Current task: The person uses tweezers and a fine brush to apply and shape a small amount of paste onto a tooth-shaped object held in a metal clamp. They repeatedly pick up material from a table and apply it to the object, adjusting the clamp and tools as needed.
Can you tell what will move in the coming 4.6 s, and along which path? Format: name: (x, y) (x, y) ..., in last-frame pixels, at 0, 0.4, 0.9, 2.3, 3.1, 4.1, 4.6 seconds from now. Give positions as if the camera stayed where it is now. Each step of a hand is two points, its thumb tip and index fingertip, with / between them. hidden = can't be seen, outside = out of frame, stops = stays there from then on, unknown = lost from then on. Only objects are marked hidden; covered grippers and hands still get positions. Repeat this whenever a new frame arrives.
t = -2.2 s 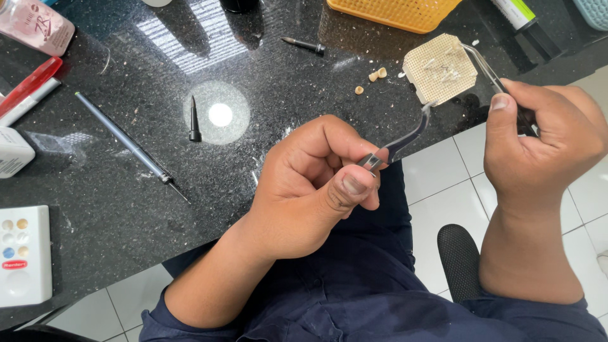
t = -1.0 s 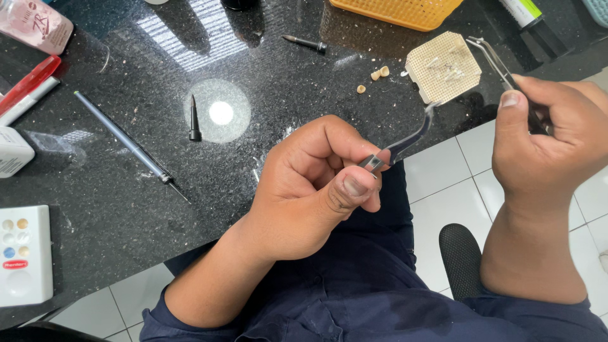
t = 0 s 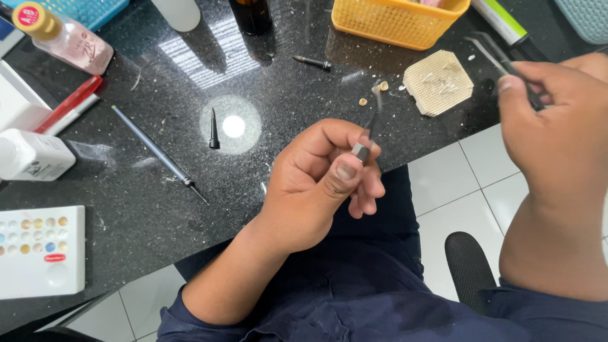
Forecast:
curved metal clamp: (366, 138) (325, 166) outside (324, 258) outside outside outside
ivory tooth crown: (384, 85) (384, 85) (384, 85) (389, 207) (406, 300) (443, 305) (466, 309)
left hand: (349, 161)/(366, 159) (318, 190)/(342, 172) outside/(193, 329) (366, 302)/(346, 253) outside outside outside
right hand: (517, 93)/(521, 76) (537, 104)/(554, 80) (425, 235)/(415, 212) (411, 232)/(392, 238) outside outside outside

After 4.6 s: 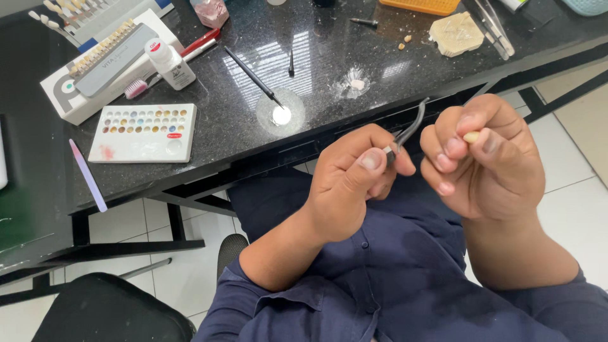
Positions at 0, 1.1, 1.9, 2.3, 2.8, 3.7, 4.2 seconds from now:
curved metal clamp: (401, 141) (307, 90) (432, 165) (435, 168) (434, 178) (436, 181) (435, 184)
ivory tooth crown: (471, 138) outside (507, 129) (522, 143) (500, 151) (501, 161) (510, 160)
left hand: (373, 152)/(397, 169) (295, 109)/(325, 126) (406, 172)/(413, 185) (409, 179)/(409, 185) (406, 182)/(407, 198) (407, 183)/(411, 202) (409, 184)/(413, 201)
right hand: (487, 140)/(474, 141) outside/(605, 72) (515, 133)/(523, 115) (523, 146)/(536, 128) (504, 151)/(519, 137) (502, 165)/(515, 141) (512, 164)/(512, 142)

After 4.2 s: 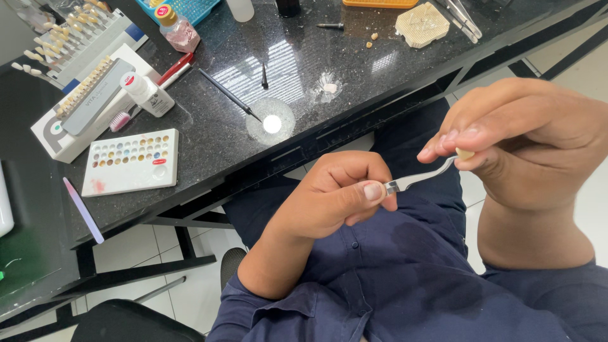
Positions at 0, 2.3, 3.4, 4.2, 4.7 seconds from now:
curved metal clamp: (403, 183) (174, 99) (270, 163) (297, 159) (293, 131)
ivory tooth crown: (465, 153) (120, 54) (247, 157) (275, 172) (254, 130)
firing paste syringe: hidden outside (361, 148) (395, 149) (412, 98)
small black syringe cap: hidden hidden (316, 151) (343, 148) (339, 118)
left hand: (377, 186)/(385, 201) (184, 113)/(201, 102) (309, 159)/(308, 137) (351, 159)/(342, 137) (350, 126)/(341, 116)

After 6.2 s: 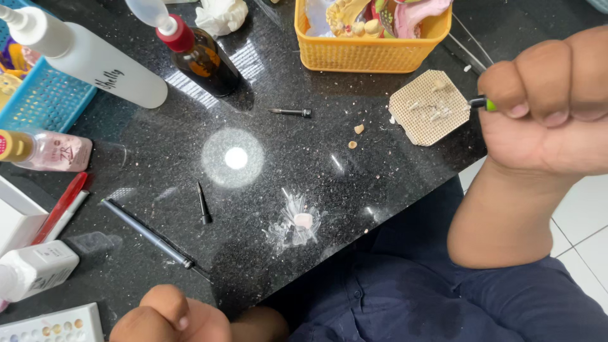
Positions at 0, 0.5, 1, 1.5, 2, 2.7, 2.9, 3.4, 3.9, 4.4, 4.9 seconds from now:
curved metal clamp: outside (174, 320) (212, 283) (225, 277) (232, 271) (231, 276) (231, 277) (232, 280) stops
ivory tooth crown: hidden hidden (182, 290) (212, 291) (225, 284) (225, 295) (226, 297) (226, 304) (228, 308) (232, 308) (234, 309)
firing paste syringe: (488, 103) (475, 107) (468, 114) (466, 113) (466, 114) hidden hidden hidden hidden hidden hidden
small black syringe cap: (175, 314) (223, 277) (258, 250) (263, 246) (266, 243) (266, 247) (268, 247) stops
left hand: (103, 317)/(118, 302) (181, 284)/(171, 279) (263, 254)/(246, 253) (277, 251)/(254, 249) (278, 246)/(257, 246) (279, 250)/(258, 249) stops
right hand: outside/(597, 111) (602, 96)/(591, 127) (567, 101)/(567, 130) (561, 106)/(560, 130) (557, 111)/(556, 131) unknown

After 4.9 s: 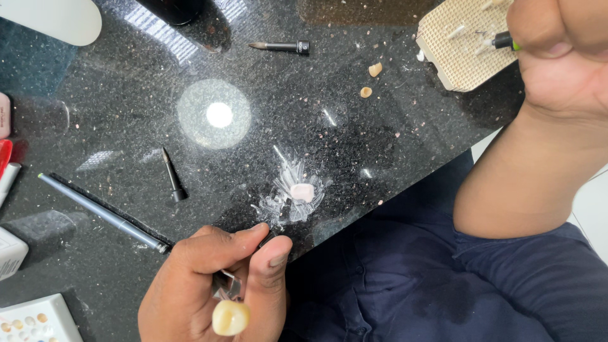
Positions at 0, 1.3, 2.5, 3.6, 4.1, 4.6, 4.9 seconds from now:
curved metal clamp: (227, 285) (229, 292) (231, 298) (233, 293) (240, 283) (249, 291) (252, 281)
ivory tooth crown: (231, 317) (238, 328) (252, 335) (257, 296) (267, 245) (276, 248) (272, 227)
small black syringe cap: (268, 237) (270, 241) (273, 244) (279, 241) hidden hidden hidden
left hand: (282, 239)/(256, 243) (287, 242)/(259, 246) (290, 246)/(259, 248) (293, 241)/(262, 252) (296, 243)/(266, 254) (296, 256)/(269, 264) (293, 257)/(269, 262)

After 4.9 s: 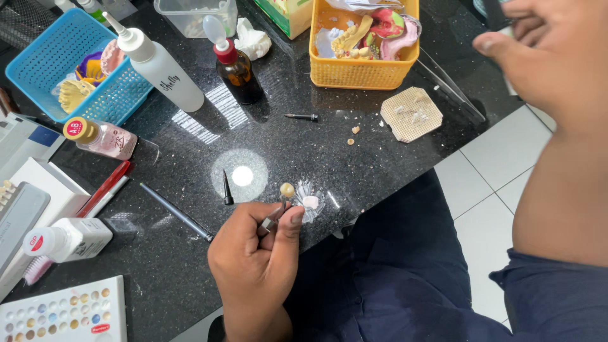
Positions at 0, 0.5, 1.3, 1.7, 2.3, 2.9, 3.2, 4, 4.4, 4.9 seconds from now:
curved metal clamp: (270, 223) (263, 232) (327, 181) (337, 192) (340, 199) (342, 201) (344, 201) (339, 196) stops
metal tweezers: (453, 85) (451, 84) (443, 149) (435, 151) (432, 151) (433, 150) (435, 150) (455, 110) (444, 107) (441, 107)
ivory tooth crown: (287, 190) (282, 199) (286, 125) (309, 156) (314, 168) (320, 169) (322, 170) (320, 166) (324, 164) (330, 167)
firing paste syringe: (500, 33) (479, 71) stops
left hand: (297, 209)/(282, 216) (295, 216)/(277, 213) (380, 187)/(377, 186) (385, 189)/(379, 188) (389, 196)/(381, 192) (390, 197)/(383, 195) (391, 197)/(384, 195) (388, 190)/(382, 190) stops
right hand: (486, 45)/(511, 23) (460, 99)/(482, 90) (447, 171)/(458, 156) (435, 161)/(444, 153) (430, 158)/(438, 149) (431, 159)/(441, 149) (432, 159)/(442, 150) (488, 123)/(469, 101) (474, 118)/(451, 98) (470, 121)/(450, 98)

